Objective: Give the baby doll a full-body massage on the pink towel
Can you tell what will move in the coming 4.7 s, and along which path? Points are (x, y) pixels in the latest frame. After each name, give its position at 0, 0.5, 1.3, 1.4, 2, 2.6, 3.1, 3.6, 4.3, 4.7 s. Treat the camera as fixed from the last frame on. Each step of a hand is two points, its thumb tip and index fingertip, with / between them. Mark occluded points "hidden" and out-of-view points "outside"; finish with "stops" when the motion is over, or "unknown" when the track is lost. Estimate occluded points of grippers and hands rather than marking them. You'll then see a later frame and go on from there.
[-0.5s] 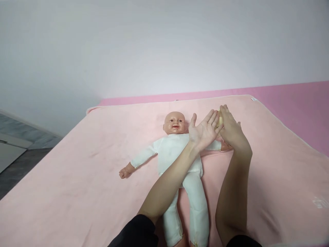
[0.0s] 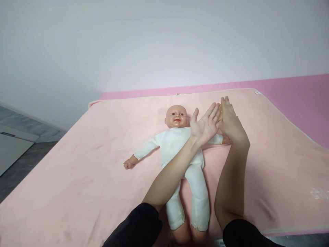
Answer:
left hand: (199, 107)/(214, 101) (184, 161)/(188, 167) (177, 154)/(174, 140) (172, 152)/(171, 140) (184, 170)/(195, 164) (184, 155)/(182, 140) (167, 147)/(170, 137) (172, 156)/(184, 150) (178, 152)/(179, 139) (162, 151)/(167, 140)
right hand: (219, 117)/(221, 97) (220, 123)/(219, 91) (183, 159)/(175, 156) (181, 162)/(173, 163) (188, 143)/(191, 133) (187, 159)/(178, 163) (172, 158)/(168, 147) (183, 142)/(186, 131) (193, 149)/(184, 150) (173, 154)/(169, 146)

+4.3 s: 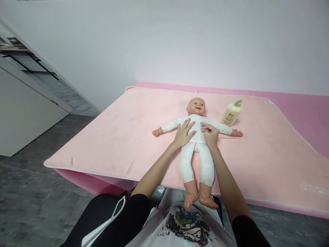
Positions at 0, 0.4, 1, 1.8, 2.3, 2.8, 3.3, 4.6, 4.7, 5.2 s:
left hand: (194, 131)/(195, 123) (180, 129)/(186, 122) (197, 138)/(203, 138) (180, 130)/(186, 122) (185, 129)/(189, 123) (201, 141)/(206, 132) (191, 127)/(189, 117) (197, 136)/(201, 131) (198, 135)/(199, 127) (186, 128)/(186, 123)
right hand: (206, 130)/(199, 130) (190, 132)/(187, 126) (210, 126)/(207, 123) (192, 132)/(186, 128) (201, 127)/(205, 120) (205, 126)/(207, 121) (200, 130)/(199, 126) (204, 127)/(207, 121) (204, 127)/(207, 121) (205, 135)/(210, 127)

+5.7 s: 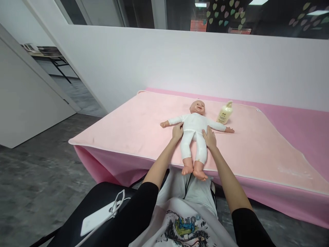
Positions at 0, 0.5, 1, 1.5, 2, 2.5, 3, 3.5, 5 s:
left hand: (182, 127)/(185, 123) (184, 124)/(185, 122) (184, 125)/(185, 123) (183, 125)/(185, 122) (184, 125)/(185, 122) (184, 125)/(185, 122) (184, 125)/(185, 123) (183, 126)/(185, 123) (195, 128)/(198, 124)
right hand: (203, 130)/(208, 126) (203, 130)/(208, 126) (203, 130)/(207, 126) (204, 130)/(207, 126) (204, 130)/(208, 126) (204, 129)/(208, 126) (203, 130)/(206, 126) (203, 132)/(207, 127) (200, 129)/(197, 124)

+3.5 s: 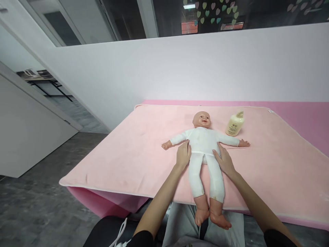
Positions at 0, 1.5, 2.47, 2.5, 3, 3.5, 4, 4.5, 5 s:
left hand: (189, 145)/(190, 140) (204, 149)/(206, 143) (181, 138)/(178, 133) (181, 138)/(178, 133) (170, 135)/(170, 139) (167, 136)/(168, 142) (167, 136)/(169, 141) (171, 137)/(171, 138) (172, 142)/(172, 135)
right hand: (214, 151)/(216, 142) (210, 149)/(206, 141) (224, 137)/(224, 134) (224, 137)/(225, 135) (237, 136)/(235, 138) stops

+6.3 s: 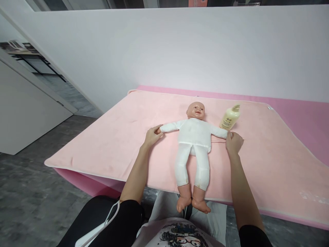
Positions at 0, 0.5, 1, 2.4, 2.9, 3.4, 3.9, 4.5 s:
left hand: (162, 134)/(163, 126) (162, 133)/(163, 125) (162, 134)/(161, 126) (167, 125)/(169, 124) (163, 124)/(168, 122) (180, 126)/(175, 118) (182, 130)/(183, 120) (175, 126)/(167, 117)
right hand: (230, 132)/(228, 134) (230, 133)/(228, 135) (247, 138)/(247, 137) (222, 129)/(227, 125) unknown

